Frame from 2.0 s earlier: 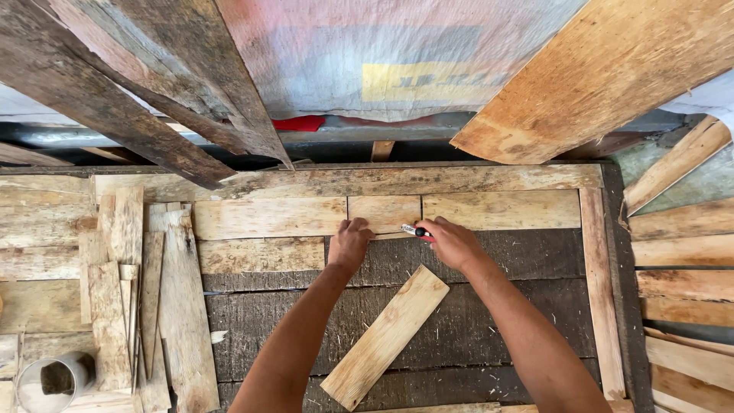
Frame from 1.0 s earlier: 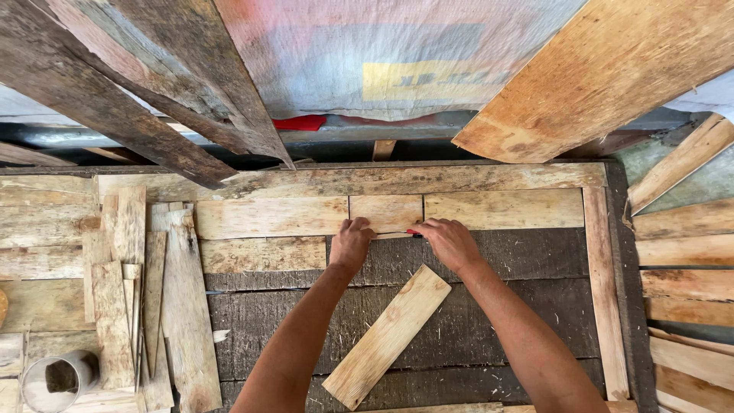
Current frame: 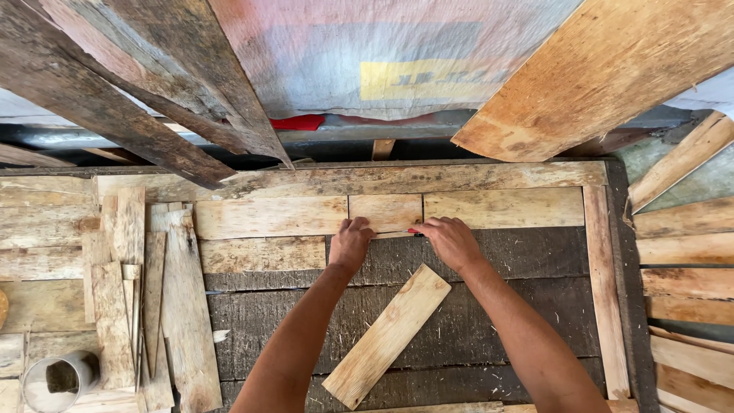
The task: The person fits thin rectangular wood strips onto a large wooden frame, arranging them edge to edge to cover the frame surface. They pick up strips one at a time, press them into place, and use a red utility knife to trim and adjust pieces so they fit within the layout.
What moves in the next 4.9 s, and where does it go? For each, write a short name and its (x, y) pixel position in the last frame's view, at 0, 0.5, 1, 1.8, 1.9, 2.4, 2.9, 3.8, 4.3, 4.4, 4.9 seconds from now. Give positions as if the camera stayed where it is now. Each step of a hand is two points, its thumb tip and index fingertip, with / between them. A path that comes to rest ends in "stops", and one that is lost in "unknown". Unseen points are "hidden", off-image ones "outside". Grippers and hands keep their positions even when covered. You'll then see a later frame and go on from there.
red utility knife: (414, 231) (415, 231) (416, 231) (414, 230) (415, 231) (419, 235) (408, 234) (411, 234) (430, 246) (429, 255) (439, 243)
left hand: (362, 239)/(375, 237) (361, 240)/(375, 237) (362, 236)/(376, 234) (360, 240)/(374, 237) (363, 240)/(375, 237) (371, 233)/(377, 235) (368, 238)/(376, 237) (368, 238)/(374, 238) (371, 243)/(374, 243) (375, 248)/(375, 245) (394, 228)/(386, 217)
right hand: (431, 233)/(414, 227) (433, 234)/(415, 227) (434, 234)/(417, 227) (439, 235)/(417, 225) (443, 236)/(419, 226) (448, 243)/(426, 230) (435, 239)/(414, 227) (440, 238)/(415, 228) (437, 255)/(430, 242) (434, 262)/(428, 249) (443, 250)/(442, 238)

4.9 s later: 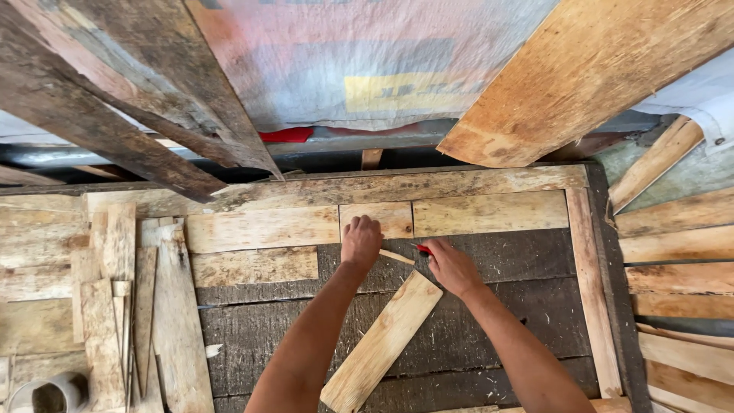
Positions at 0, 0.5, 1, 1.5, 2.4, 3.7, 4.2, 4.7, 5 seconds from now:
red utility knife: (424, 250) (437, 242) (424, 245) (425, 247) (423, 249) (355, 310) (340, 326) (337, 335) (331, 341)
short rectangular wood piece: (377, 220) (377, 220) (377, 220) (377, 220) (377, 220) (320, 323) (325, 339) stops
left hand: (381, 238)/(372, 227) (388, 245)/(385, 226) (362, 251)/(357, 233) (340, 243)/(336, 224) (345, 234)/(342, 236) (311, 332)/(310, 311) (315, 348)/(315, 315) stops
right hand: (428, 257)/(428, 245) (428, 250)/(436, 246) (413, 246)/(416, 239) (414, 248)/(417, 237) (413, 251)/(415, 237) (335, 307)/(352, 304) (335, 334)/(344, 310) (333, 354)/(341, 323) (328, 364)/(338, 328)

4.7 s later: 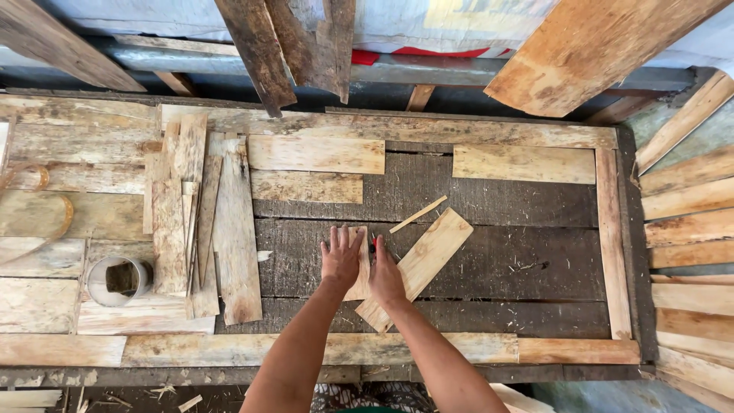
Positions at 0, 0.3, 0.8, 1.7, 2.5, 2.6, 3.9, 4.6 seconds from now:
red utility knife: (380, 244) (375, 245) (369, 246) (368, 247) (366, 252) (365, 252) (370, 266) (368, 249)
right hand: (374, 261)/(384, 234) (372, 264)/(382, 235) (369, 264)/(379, 235) (367, 269)/(377, 237) (364, 266)/(376, 236) (363, 265)/(375, 236) (370, 281)/(380, 253) (366, 261)/(378, 236)

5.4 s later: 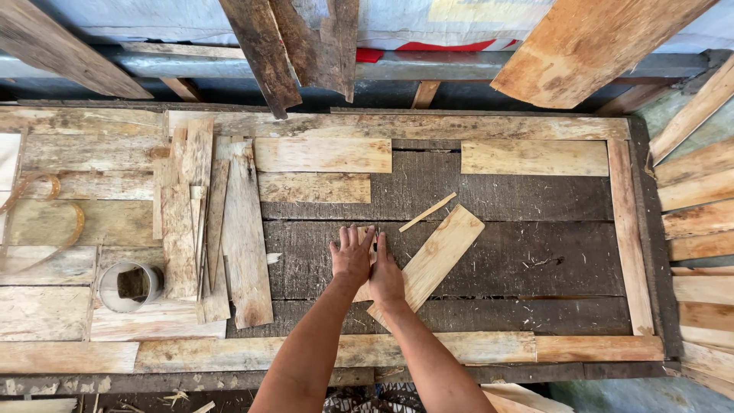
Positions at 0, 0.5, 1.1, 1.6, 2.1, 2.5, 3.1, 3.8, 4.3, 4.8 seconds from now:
red utility knife: (376, 245) (377, 247) (378, 252) (381, 266) (398, 268) (408, 266) (415, 282) stops
thin wood sliver: (428, 212) (428, 212) (428, 212) (428, 212) (428, 212) (428, 212) (428, 212) (428, 212) (430, 210) (413, 282)
left hand: (370, 258)/(372, 225) (371, 259)/(371, 227) (372, 260)/(371, 228) (366, 258)/(370, 229) (363, 257)/(366, 228) (365, 257)/(359, 226) stops
right hand: (370, 259)/(386, 232) (374, 262)/(386, 233) (377, 267)/(388, 240) (381, 283)/(390, 255) (397, 279)/(401, 262) (406, 269)/(413, 258) (393, 245)/(387, 245) (383, 229)/(382, 228) (426, 218)/(421, 212) (422, 219)/(421, 215)

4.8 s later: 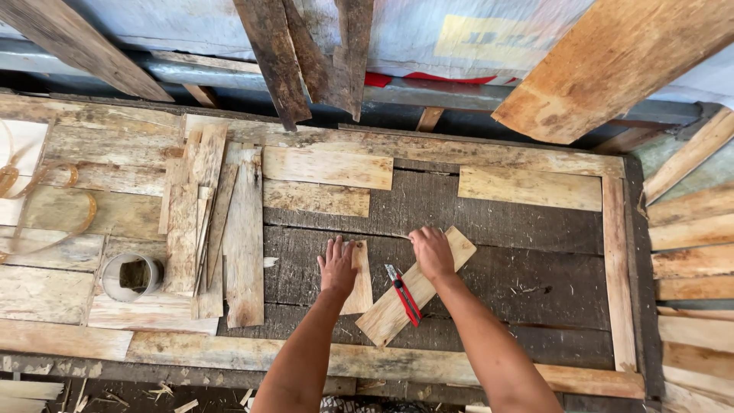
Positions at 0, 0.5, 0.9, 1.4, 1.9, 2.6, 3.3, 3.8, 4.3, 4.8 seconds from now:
short rectangular wood piece: (356, 278) (347, 292) (351, 296) (344, 304) (338, 282) (380, 279) (393, 233) (406, 202) (417, 201) (383, 197)
thin wood sliver: (400, 301) (368, 398) outside outside outside outside outside hidden hidden hidden
left hand: (357, 270)/(349, 239) (336, 267)/(328, 246) (335, 270)/(330, 260) (327, 289)/(316, 273) (304, 274)/(306, 274) (338, 268)/(345, 251) (359, 228)/(358, 225) (375, 200)/(371, 192) (394, 203)/(393, 197) (373, 183)/(378, 195)
right hand: (413, 241)/(412, 237) (370, 371)/(363, 369) (383, 330)/(387, 329) (388, 344)/(383, 333) (383, 407)/(382, 402) (412, 284)/(415, 265) (426, 249)/(427, 240) (442, 215)/(441, 209) (452, 190)/(447, 188) (385, 212)/(387, 194)

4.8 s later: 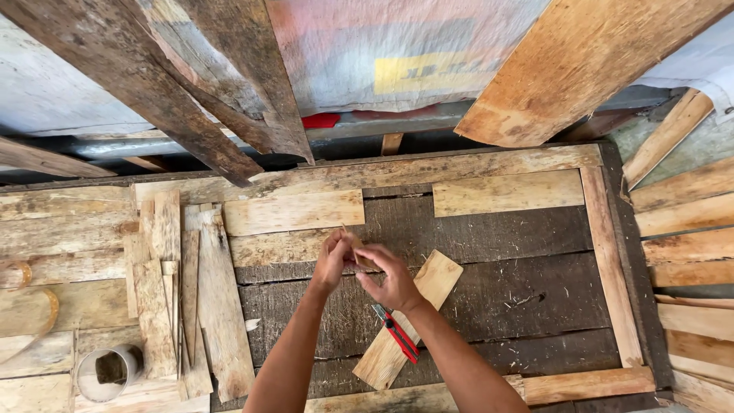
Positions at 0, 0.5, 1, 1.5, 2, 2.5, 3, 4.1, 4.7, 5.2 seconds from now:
red utility knife: (396, 334) (396, 334) (396, 334) (396, 334) (396, 334) (396, 334) (396, 334) (394, 326) (445, 323) (410, 314)
short rectangular wood piece: (357, 251) (371, 237) (396, 204) (399, 200) (400, 198) (399, 199) (400, 199) (401, 209) stops
long pale wood strip: (408, 320) (408, 320) (408, 320) (408, 320) (408, 320) (408, 320) (408, 320) (414, 315) (403, 305) (383, 313)
left hand: (344, 234)/(353, 244) (340, 237)/(345, 240) (364, 214)/(360, 204) (370, 213)/(364, 198) (377, 220)/(364, 195) (374, 220)/(362, 197) (375, 220)/(362, 196) (386, 374)/(370, 350) (386, 363)/(391, 358) (345, 366)/(341, 360)
right hand: (359, 274)/(358, 253) (407, 240)/(406, 235) (431, 213)/(435, 205) (433, 212)/(435, 205) (428, 214)/(435, 202) (429, 213)/(435, 203) (430, 215)/(437, 202) (397, 356)/(398, 333) (436, 351)/(436, 345) (399, 350)/(403, 339)

